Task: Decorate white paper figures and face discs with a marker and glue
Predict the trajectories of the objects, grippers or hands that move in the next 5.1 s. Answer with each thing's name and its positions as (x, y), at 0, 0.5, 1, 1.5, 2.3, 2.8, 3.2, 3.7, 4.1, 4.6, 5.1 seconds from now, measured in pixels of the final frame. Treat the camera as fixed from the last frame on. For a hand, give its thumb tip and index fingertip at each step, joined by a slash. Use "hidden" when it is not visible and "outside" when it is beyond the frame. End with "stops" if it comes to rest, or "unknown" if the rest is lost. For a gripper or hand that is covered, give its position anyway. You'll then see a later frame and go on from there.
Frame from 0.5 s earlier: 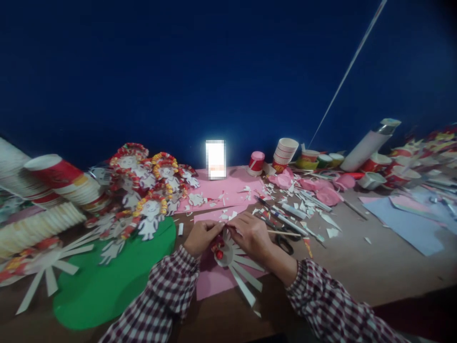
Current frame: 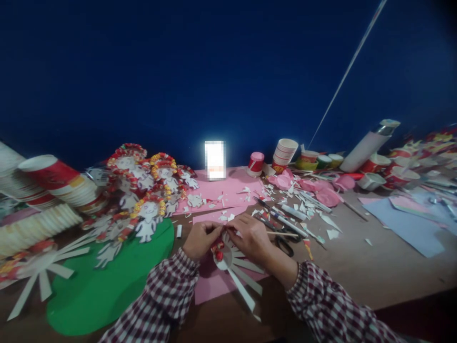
paper cup cut into white strips with red curls: (227, 259) (227, 258) (226, 257) (226, 257) (226, 254) (225, 254) (225, 254) (225, 254) (224, 253) (225, 250) (225, 248)
left hand: (227, 227)/(226, 232) (227, 229)/(228, 228) (225, 226)/(227, 228) (226, 226)/(223, 235) (226, 230)/(226, 230) (227, 227)/(226, 231) (225, 228)/(224, 232) (225, 231)/(224, 231) (225, 231)/(222, 221) stops

